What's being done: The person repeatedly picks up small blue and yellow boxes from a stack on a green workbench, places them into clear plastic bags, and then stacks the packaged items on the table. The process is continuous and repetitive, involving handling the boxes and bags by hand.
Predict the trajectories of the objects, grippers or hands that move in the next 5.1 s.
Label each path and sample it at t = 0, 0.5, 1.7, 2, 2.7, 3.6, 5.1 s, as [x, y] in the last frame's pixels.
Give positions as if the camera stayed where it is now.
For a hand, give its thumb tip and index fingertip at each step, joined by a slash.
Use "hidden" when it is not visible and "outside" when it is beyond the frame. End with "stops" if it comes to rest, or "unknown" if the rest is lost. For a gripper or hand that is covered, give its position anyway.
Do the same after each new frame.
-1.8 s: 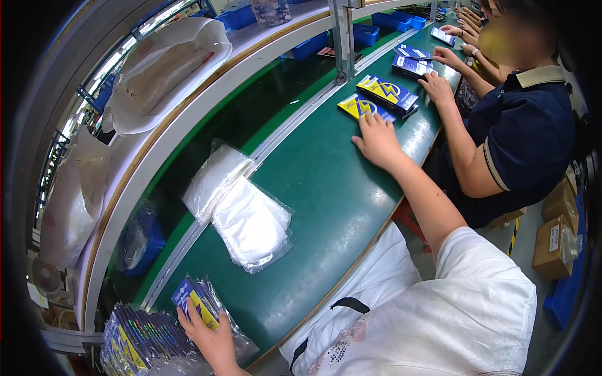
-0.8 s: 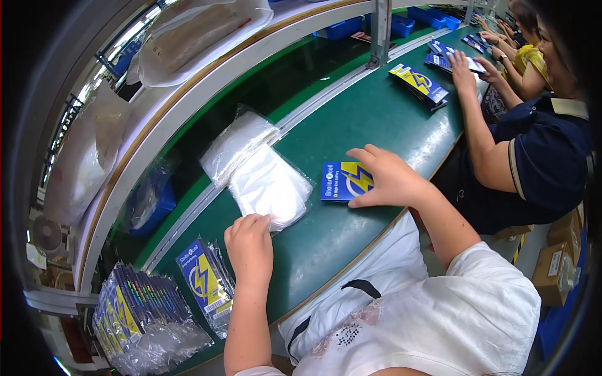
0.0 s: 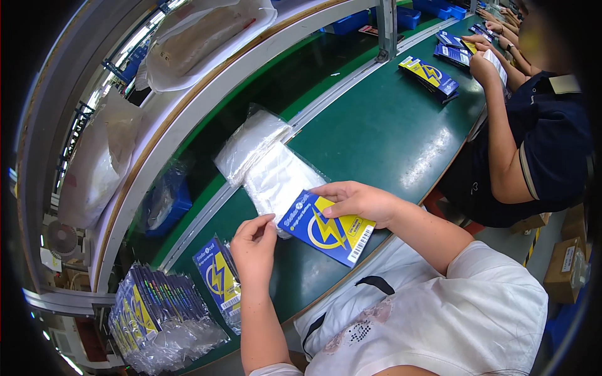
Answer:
blue and yellow box: [326, 227] [302, 230] [197, 274] [214, 268] [216, 274] stops
blue and yellow box: hidden hidden hidden hidden [376, 105] [385, 86] [385, 86]
blue and yellow box: hidden hidden hidden hidden hidden [401, 151] [358, 146]
clear plastic bag: [284, 188] [264, 205] [206, 281] [219, 277] [222, 283] stops
left hand: [271, 226]/[271, 216] [294, 229]/[291, 214] [212, 281]/[186, 270] [224, 279]/[200, 266] [301, 258]/[276, 231] [326, 260]/[319, 245] [328, 259]/[321, 247]
right hand: [322, 213]/[307, 199] [310, 226]/[312, 223] [362, 178]/[351, 152] [423, 58]/[428, 52] [402, 127]/[391, 101] [398, 150]/[388, 149] [370, 175]/[356, 126]

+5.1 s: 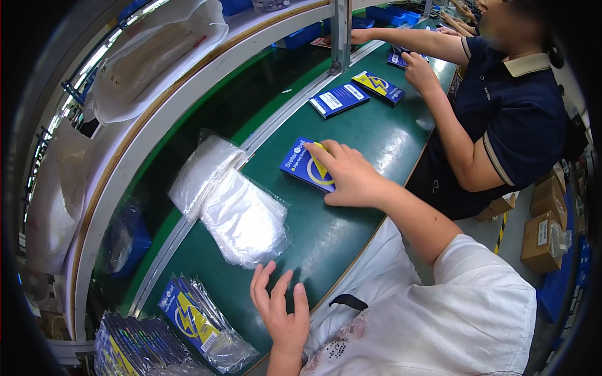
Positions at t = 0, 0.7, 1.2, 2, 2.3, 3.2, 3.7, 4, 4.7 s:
blue and yellow box: [339, 100] [340, 99] [395, 109] [396, 154] [416, 152] [292, 255] [285, 250] [268, 242] [253, 196]
clear plastic bag: hidden hidden hidden [243, 219] [244, 215] [238, 214] [239, 223] [241, 222] [263, 218]
left hand: [299, 287]/[290, 275] [290, 287]/[283, 278] [273, 285]/[264, 274] [253, 266]/[255, 251] [248, 255]/[245, 240] [238, 250]/[235, 243] [234, 257]/[229, 244] [247, 255]/[235, 244] [299, 277]/[305, 251]
right hand: [330, 194]/[312, 145] [329, 101]/[318, 90] [417, 76]/[406, 55] [403, 175]/[388, 137] [409, 133]/[403, 130] [276, 241]/[265, 233] [268, 241]/[261, 227] [263, 230]/[271, 229] [313, 233]/[299, 200]

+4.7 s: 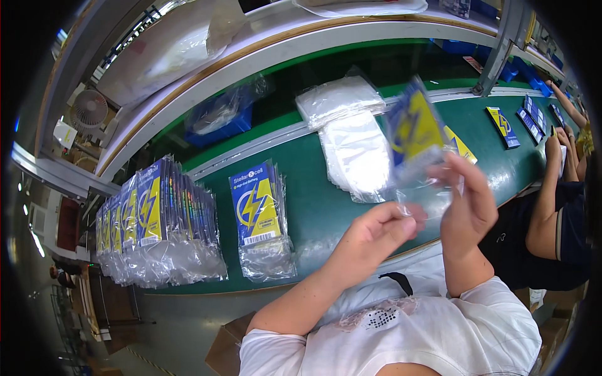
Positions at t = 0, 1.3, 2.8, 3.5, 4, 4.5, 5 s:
blue and yellow box: [417, 130] [249, 204] [249, 204] [249, 204] [249, 204] hidden hidden
blue and yellow box: [458, 146] [446, 143] [384, 223] [428, 186] [271, 183] [251, 197] [255, 200]
clear plastic bag: [420, 149] [249, 219] [249, 219] [249, 219] [249, 219] hidden hidden
clear plastic bag: hidden [369, 153] [372, 182] [432, 200] [273, 195] [253, 210] [260, 212]
left hand: [404, 218]/[412, 204] [361, 228]/[364, 191] [353, 222]/[349, 212] [392, 242]/[398, 219] [284, 212]/[259, 169] [272, 223]/[257, 196] [354, 203]/[363, 191]
right hand: [439, 187]/[448, 155] [435, 156]/[450, 122] [390, 218]/[386, 216] [442, 222]/[443, 200] [365, 268]/[356, 226] [407, 170]/[413, 150] [427, 160]/[449, 128]

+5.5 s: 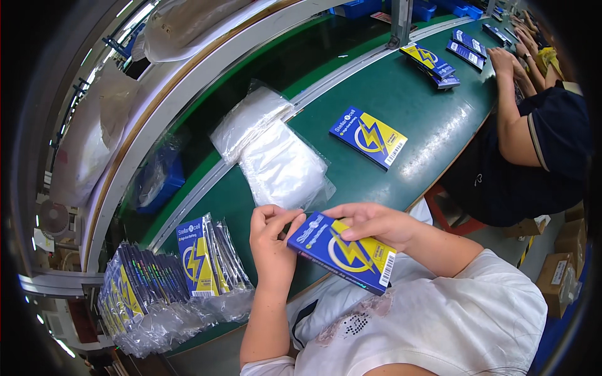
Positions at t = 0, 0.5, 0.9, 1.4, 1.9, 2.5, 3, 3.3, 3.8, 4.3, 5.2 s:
blue and yellow box: [344, 251] [342, 240] [334, 235] [280, 251] [346, 212] [175, 260] [195, 251] [178, 264] [173, 272] stops
clear plastic bag: [284, 174] [287, 181] [304, 197] [271, 244] [345, 216] [180, 268] [201, 259] [186, 273] [189, 278] [189, 278] [181, 279]
stack of bagged blue and yellow boxes: [218, 268] [218, 268] [218, 268] [218, 268] [218, 268] [218, 268] [220, 260] [195, 270] [193, 278] stops
left hand: [297, 218]/[297, 212] [288, 228]/[287, 221] [307, 252]/[298, 236] [279, 260]/[269, 238] [282, 247]/[318, 237] [197, 279]/[166, 254] [226, 266]/[189, 249] [210, 270]/[174, 257] [161, 264]/[139, 254] [121, 266]/[125, 248] [189, 308]/[228, 307]
right hand: [344, 230]/[324, 220] [339, 223]/[327, 210] [335, 225]/[345, 225] [322, 275]/[294, 204] [321, 284]/[303, 277] [316, 258]/[304, 242] [222, 267]/[224, 250] [197, 260]/[199, 261] [190, 247]/[200, 249] [195, 249]/[203, 246] [155, 222]/[172, 231]

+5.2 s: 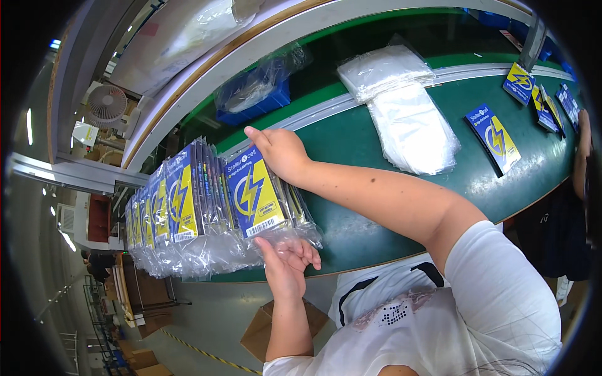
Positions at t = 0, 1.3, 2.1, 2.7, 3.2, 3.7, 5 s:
blue and yellow box: [494, 140] [494, 140] [490, 131] [476, 178] [446, 188] [426, 173] [254, 189]
clear plastic bag: hidden hidden [422, 128] [422, 128] [414, 126] [404, 130] [258, 201]
stack of bagged blue and yellow boxes: [271, 204] [268, 207] [289, 206] stops
left hand: [251, 240]/[298, 253] [206, 198]/[182, 176] [407, 187]/[418, 158] [400, 157]/[405, 141] [387, 157]/[389, 152] [393, 159]/[394, 148] [286, 206]/[254, 181]
right hand: [246, 131]/[258, 149] [285, 189]/[299, 178] [480, 143]/[499, 112] [482, 158]/[456, 158] [453, 174]/[429, 151] [443, 172]/[443, 174] [462, 123]/[474, 91]

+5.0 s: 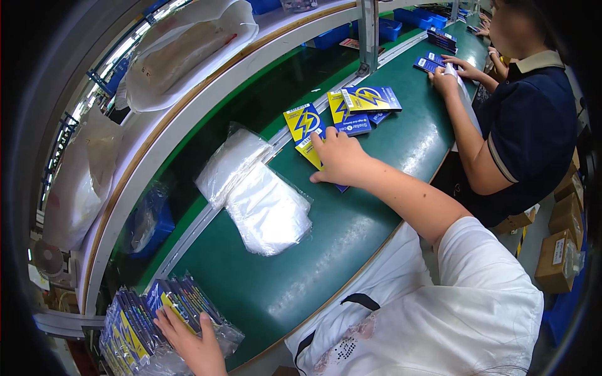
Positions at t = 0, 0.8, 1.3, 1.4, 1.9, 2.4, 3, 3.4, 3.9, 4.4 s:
blue and yellow box: [304, 122] [315, 154] [355, 209] [351, 205] [341, 192] [308, 250] [268, 256] [264, 200] [206, 276] [156, 302]
blue and yellow box: [322, 158] [364, 204] stops
clear plastic bag: [268, 211] [268, 211] [268, 211] [270, 207] [269, 210] [265, 208] [232, 232] [272, 215] [207, 284] [162, 311]
left hand: [199, 317]/[169, 307] [297, 300]/[282, 287] [279, 266]/[271, 249] [277, 255]/[276, 237] [264, 242]/[260, 230] [257, 248]/[255, 239] [249, 256]/[250, 242] [291, 277]/[299, 256] [221, 322]/[189, 298] [178, 310]/[170, 301]
right hand: [315, 172]/[316, 133] [292, 151]/[297, 132] [370, 223]/[331, 177] [370, 220]/[330, 178] [332, 184]/[327, 171] [307, 239]/[286, 221] [276, 255]/[285, 257] [305, 242]/[285, 211] [303, 340]/[257, 321] [319, 264]/[296, 238]

